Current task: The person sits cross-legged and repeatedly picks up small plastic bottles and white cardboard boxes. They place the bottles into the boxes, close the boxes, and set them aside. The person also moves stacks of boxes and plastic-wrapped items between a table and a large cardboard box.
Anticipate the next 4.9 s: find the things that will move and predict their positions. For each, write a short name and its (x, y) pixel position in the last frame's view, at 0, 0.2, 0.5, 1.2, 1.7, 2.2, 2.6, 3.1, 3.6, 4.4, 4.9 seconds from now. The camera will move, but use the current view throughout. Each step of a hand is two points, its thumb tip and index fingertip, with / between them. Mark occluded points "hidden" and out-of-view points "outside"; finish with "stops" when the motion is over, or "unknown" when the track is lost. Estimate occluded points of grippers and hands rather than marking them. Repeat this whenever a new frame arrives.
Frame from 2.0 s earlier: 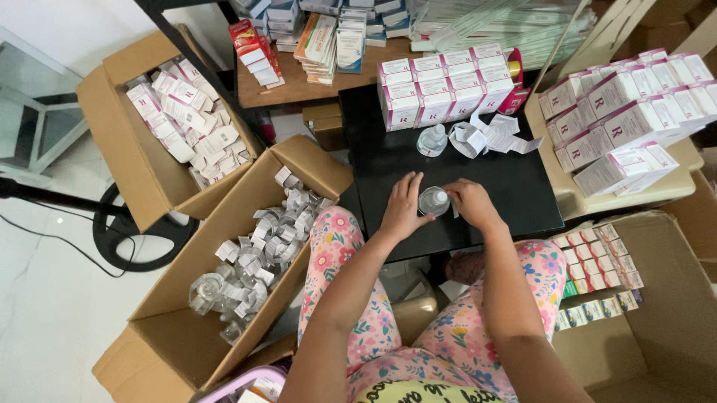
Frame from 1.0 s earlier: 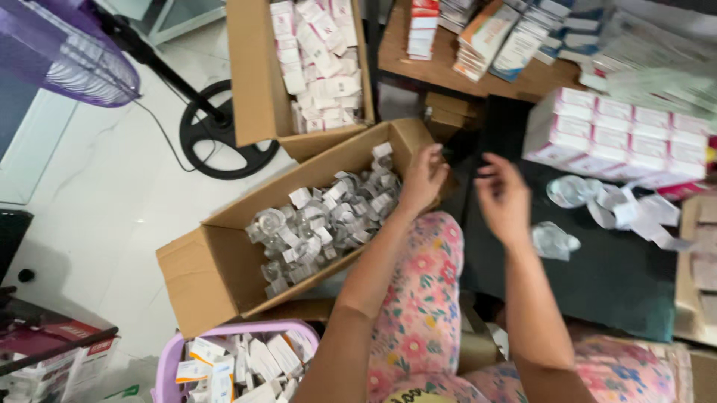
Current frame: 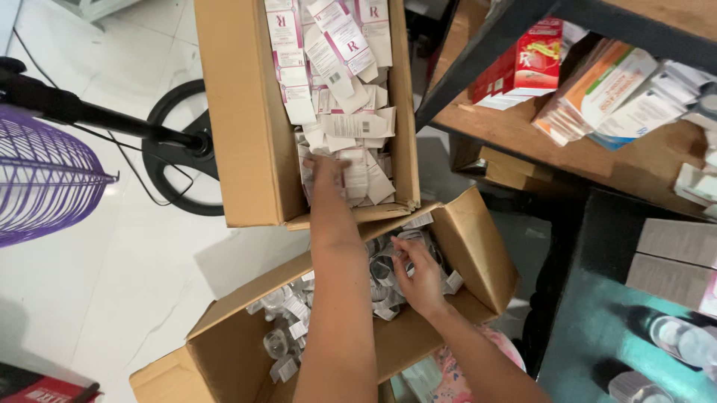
stack of flattened white and pink cartons: (350, 176) (352, 177) (353, 179) (366, 165) (342, 107) (359, 111) (363, 122) (347, 258) (324, 332) outside outside
left hand: (351, 160)/(308, 157) (353, 167)/(316, 159) (353, 164)/(324, 148) (349, 150)/(348, 130) (315, 115)/(306, 103) (341, 112)/(337, 120) (334, 123)/(335, 119) (298, 201)/(294, 184) (291, 196)/(273, 175) (540, 379)/(550, 357) outside/(573, 382)
right hand: (396, 260)/(395, 240) (398, 261)/(396, 242) (397, 264)/(394, 247) (396, 259)/(393, 249) (397, 260)/(393, 250) (393, 262)/(387, 251) (396, 256)/(393, 246) (400, 254)/(399, 244) (410, 271)/(409, 262) outside outside

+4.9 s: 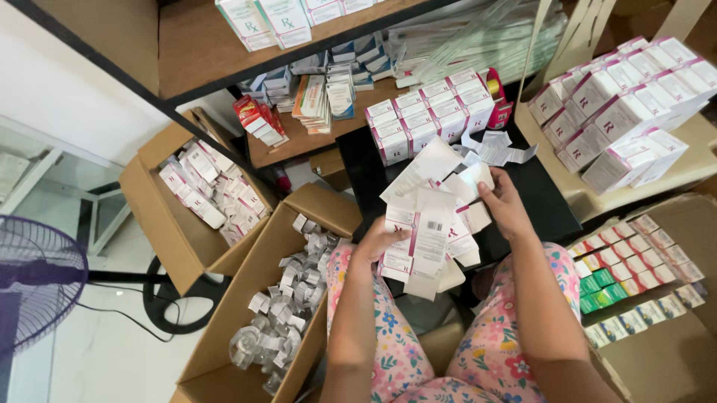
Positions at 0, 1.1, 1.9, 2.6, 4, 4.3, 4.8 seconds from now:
stack of flattened white and pink cartons: (431, 219) (431, 213) (410, 217) (435, 203) (430, 222) (421, 216) (434, 196)
left hand: (410, 234)/(413, 220) (404, 219)/(405, 205) (385, 212)/(388, 201) (397, 214)/(398, 196) (411, 222)/(403, 197) (396, 211)/(392, 196) (397, 215)/(399, 208)
right hand: (476, 184)/(486, 166) (468, 182)/(471, 182) (478, 154)/(492, 144) (487, 180)/(460, 175) (458, 194)/(459, 170) (448, 208)/(448, 184) (469, 189)/(483, 163)

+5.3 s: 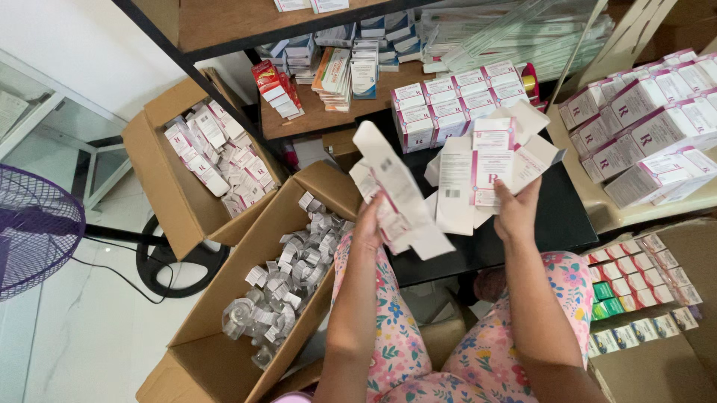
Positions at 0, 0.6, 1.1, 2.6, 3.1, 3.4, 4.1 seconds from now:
stack of flattened white and pink cartons: (459, 185) (438, 196) (441, 209) (410, 186) (415, 185) (405, 174) (405, 174)
white and pink Rx carton: hidden hidden hidden (393, 195) (391, 193) (389, 196) (422, 192)
left hand: (383, 193)/(388, 185) (407, 204)/(411, 194) (413, 212)/(393, 176) (403, 194)/(368, 186) (398, 192)/(374, 190) (391, 189)/(368, 182) (403, 194)/(393, 170)
right hand: (495, 182)/(526, 157) (471, 187)/(472, 169) (466, 194)/(463, 184) (459, 203)/(470, 177) (457, 203)/(476, 174) (463, 194)/(483, 167) (448, 207)/(441, 182)

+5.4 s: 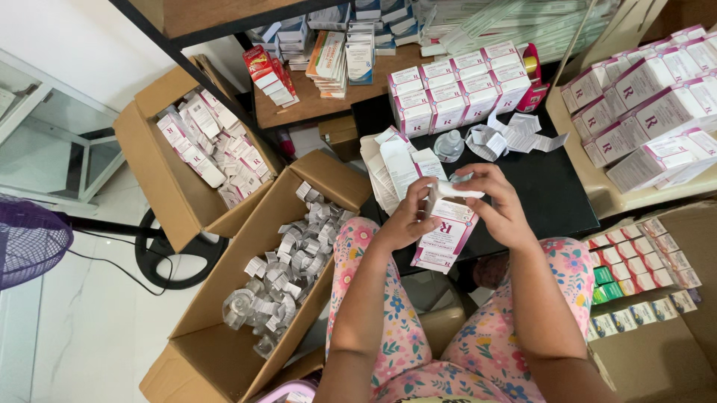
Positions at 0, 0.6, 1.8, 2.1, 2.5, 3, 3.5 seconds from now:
clear plastic bottle: (460, 179) (460, 179) (460, 179) (463, 184) (507, 178) (575, 181) (531, 194)
white and pink Rx carton: (446, 229) (440, 218) (390, 160) (384, 162) (455, 171) (523, 190) (524, 194)
left hand: (440, 222)/(433, 179) (420, 195)/(417, 170) (408, 190)/(395, 176) (406, 189)/(391, 177) (468, 206)/(468, 194) (518, 209)/(535, 206) (517, 222)/(517, 202)
right hand: (468, 202)/(459, 189) (469, 196)/(459, 165) (461, 201)/(488, 161) (457, 201)/(471, 168) (492, 190)/(512, 166) (553, 199)/(578, 162) (539, 208)/(523, 180)

